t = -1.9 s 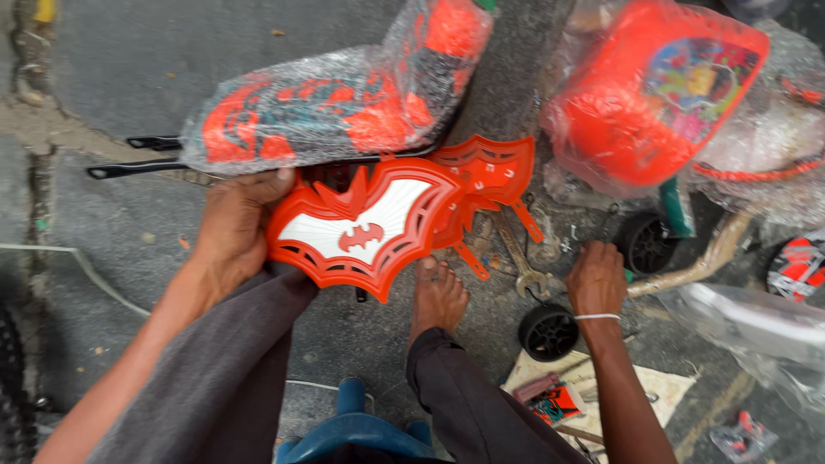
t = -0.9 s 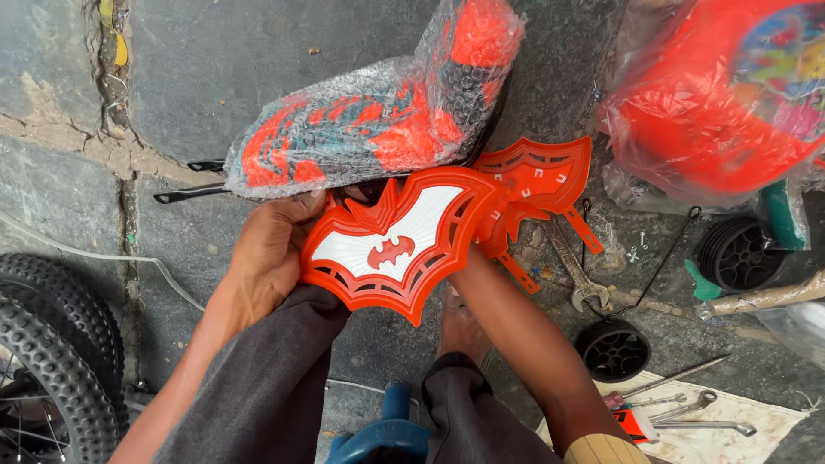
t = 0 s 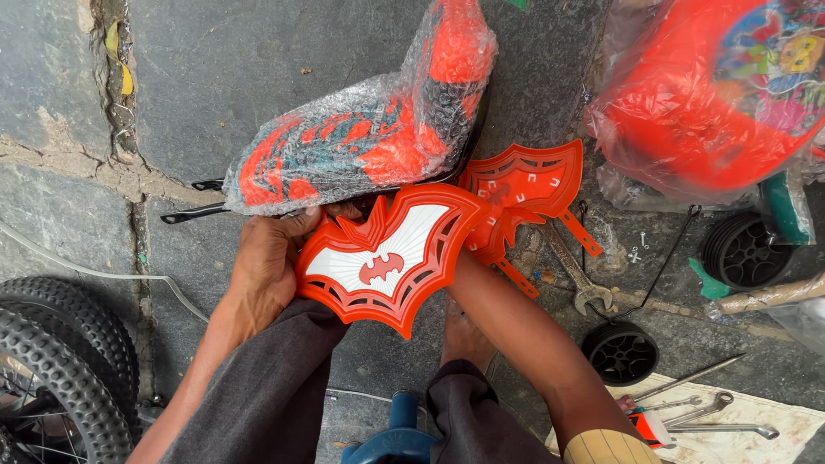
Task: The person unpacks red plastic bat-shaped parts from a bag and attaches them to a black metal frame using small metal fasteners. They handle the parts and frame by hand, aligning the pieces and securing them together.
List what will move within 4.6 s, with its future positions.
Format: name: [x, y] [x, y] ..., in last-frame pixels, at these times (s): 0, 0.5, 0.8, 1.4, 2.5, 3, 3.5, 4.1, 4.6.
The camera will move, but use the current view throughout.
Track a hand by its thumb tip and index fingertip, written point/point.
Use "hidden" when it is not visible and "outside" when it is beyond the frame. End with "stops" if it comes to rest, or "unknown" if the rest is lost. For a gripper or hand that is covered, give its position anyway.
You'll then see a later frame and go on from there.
bubble-wrapped orange seat on black metal frame: [365, 142] [362, 142] [366, 143] [363, 144] [370, 146] [366, 143] [360, 142] [343, 152] [333, 154]
red bat-shaped plastic panel: [383, 260] [381, 261] [384, 263] [380, 266] [388, 267] [386, 265] [385, 258] [369, 271] [365, 275]
left hand: [313, 206]/[316, 195] [314, 208]/[316, 196] [316, 210]/[320, 198] [313, 209]/[315, 198] [320, 213]/[323, 200] [320, 217]/[315, 199] [316, 212]/[307, 196] [290, 221]/[284, 201] [283, 218]/[285, 205]
right hand: [388, 179]/[351, 193] [410, 182]/[357, 181] [418, 204]/[363, 184] [390, 187]/[351, 194] [385, 184]/[347, 197] [383, 184]/[348, 199] [411, 188]/[375, 171] [375, 175]/[333, 182] [359, 189]/[340, 186]

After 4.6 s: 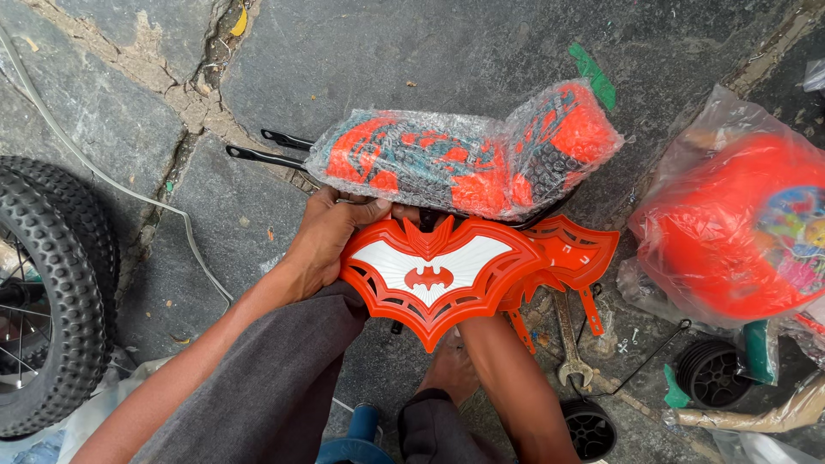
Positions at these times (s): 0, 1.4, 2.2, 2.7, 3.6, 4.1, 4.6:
bubble-wrapped orange seat on black metal frame: [451, 162] [456, 161] [439, 140] [448, 182] [440, 162] [446, 160] [478, 167]
red bat-shaped plastic panel: [432, 273] [431, 271] [441, 241] [429, 295] [410, 279] [430, 281] [436, 289]
left hand: [386, 196]/[385, 186] [387, 199]/[397, 196] [399, 172]/[401, 161] [434, 256]/[419, 231] [445, 287]/[425, 236] [454, 275]/[448, 239] [504, 235]/[471, 237]
right hand: [427, 199]/[404, 191] [449, 210]/[427, 204] [586, 316]/[591, 310] [621, 352]/[629, 355] [484, 232]/[489, 224] [516, 231]/[523, 227] [508, 210]/[511, 183]

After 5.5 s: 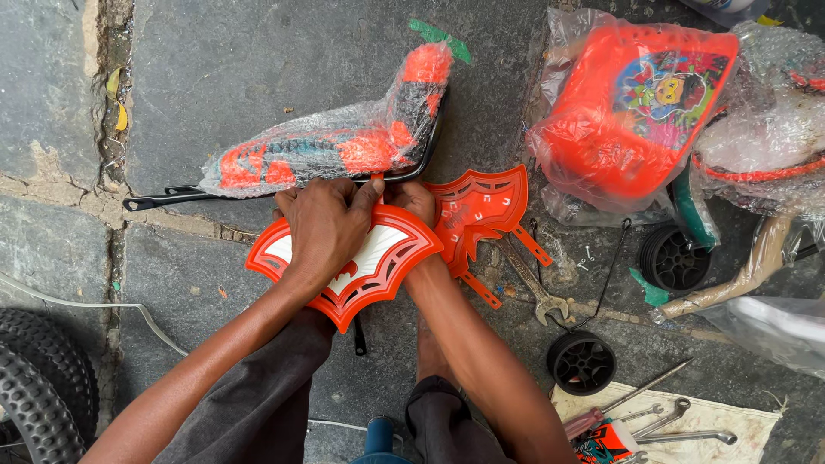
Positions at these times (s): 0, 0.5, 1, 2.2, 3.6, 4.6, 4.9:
bubble-wrapped orange seat on black metal frame: [338, 146] [336, 147] [338, 150] [338, 149] [362, 171] [349, 171] [350, 172]
red bat-shaped plastic panel: [348, 260] [346, 260] [347, 264] [348, 257] [361, 275] stops
left hand: [381, 181]/[358, 217] [378, 177]/[358, 212] [379, 180]/[356, 217] [376, 175]/[352, 212] [387, 213]/[372, 216] [384, 228]/[358, 223] [389, 237]/[372, 230]
right hand: [394, 173]/[379, 165] [373, 194]/[366, 189] [398, 173]/[377, 162] [386, 185]/[370, 179] [383, 211]/[377, 201] [395, 224]/[382, 221] [392, 218]/[381, 209]

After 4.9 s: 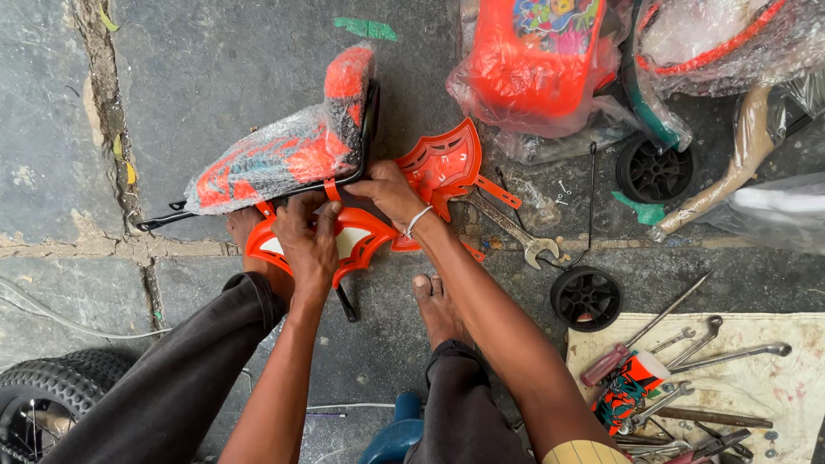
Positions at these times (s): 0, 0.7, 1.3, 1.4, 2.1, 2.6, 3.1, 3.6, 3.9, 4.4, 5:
red bat-shaped plastic panel: [322, 242] [326, 240] [319, 236] [321, 237] [315, 239] [311, 240] [313, 241] [317, 243] [320, 238] [331, 242] [345, 245]
left hand: [338, 204]/[321, 202] [342, 193]/[335, 199] [333, 196]/[321, 201] [335, 196]/[323, 202] [335, 193]/[325, 198] [335, 195]/[343, 195] [339, 191]/[352, 200] [343, 188]/[353, 204] [342, 184]/[345, 212] [344, 192]/[339, 212] [351, 195]/[356, 209]
right hand: [348, 191]/[338, 186] [349, 189]/[345, 185] [350, 191]/[342, 191] [350, 192]/[344, 193] [327, 183]/[332, 180] [333, 184]/[334, 180] [333, 184]/[335, 179] [359, 192]/[370, 188] [558, 211]/[565, 200] [514, 192]/[515, 191] [363, 202]/[352, 194]

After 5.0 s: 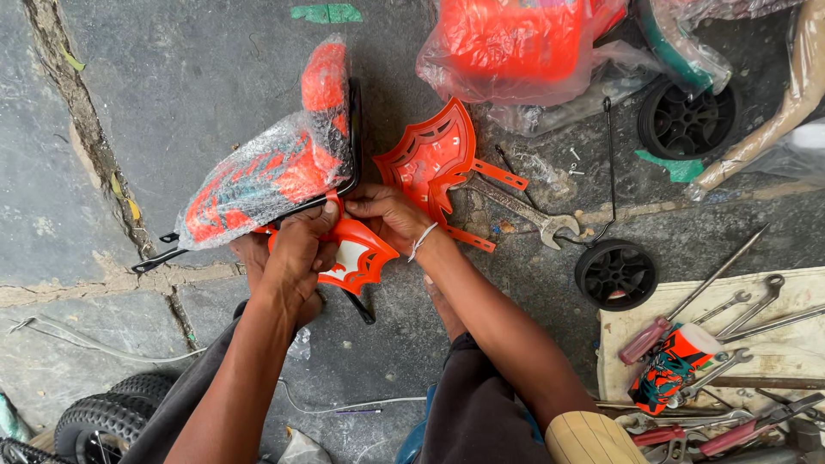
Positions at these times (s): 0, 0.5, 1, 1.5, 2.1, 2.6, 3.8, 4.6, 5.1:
bubble-wrapped orange seat on black metal frame: [277, 174] [279, 172] [279, 174] [277, 172] [264, 173] [279, 173] [273, 172] [230, 113] [114, 205]
red bat-shaped plastic panel: [335, 255] [337, 255] [336, 257] [336, 255] [329, 252] [339, 250] [332, 252] [200, 267] [215, 309]
red bat-shaped plastic panel: [428, 160] [428, 160] [428, 160] [428, 160] [428, 160] [428, 160] [428, 160] [419, 177] [342, 239]
left hand: [334, 202]/[342, 216] [336, 201]/[344, 219] [337, 202]/[344, 222] [336, 202]/[344, 224] [332, 198]/[344, 221] [338, 200]/[349, 221] [336, 199]/[347, 220] [225, 132]/[161, 70] [60, 279]/[74, 235]
right hand: [352, 204]/[341, 197] [355, 204]/[340, 197] [355, 205]/[342, 198] [352, 200]/[337, 196] [386, 177]/[362, 186] [382, 195]/[362, 196] [373, 193]/[354, 198] [431, 201]/[427, 193] [233, 184]/[212, 111]

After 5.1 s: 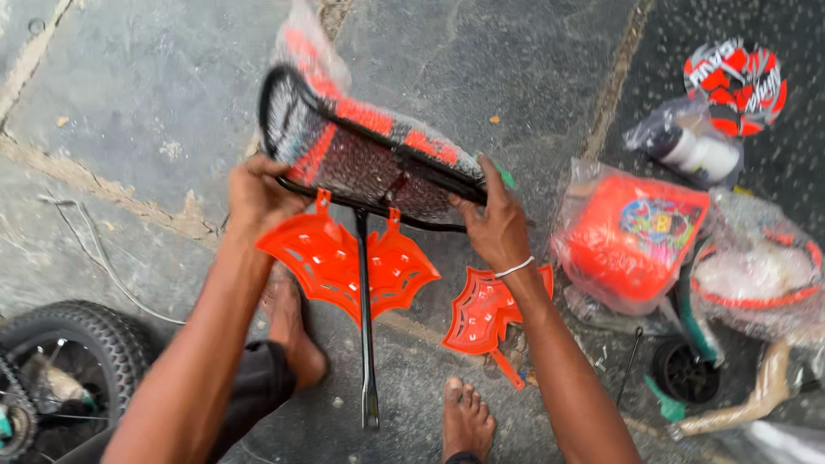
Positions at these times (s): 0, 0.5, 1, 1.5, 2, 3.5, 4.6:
bubble-wrapped orange seat on black metal frame: [367, 152] [340, 180] [328, 196] [329, 187] stops
red bat-shaped plastic panel: [348, 262] [375, 254] [389, 255] [396, 254] stops
red bat-shaped plastic panel: [487, 309] [487, 309] [487, 309] [487, 309] [487, 309] [487, 309] [324, 110]
left hand: [281, 161]/[305, 142] [297, 172]/[282, 149] [385, 196]/[376, 157] [427, 187]/[419, 148] [442, 191]/[428, 159] [433, 202]/[430, 157] [320, 206]/[308, 185]
right hand: [449, 200]/[481, 158] [435, 199]/[440, 185] [445, 199]/[456, 186] [426, 205]/[451, 188] [420, 237]/[446, 238] [419, 267]/[422, 266] [413, 128]/[434, 103]

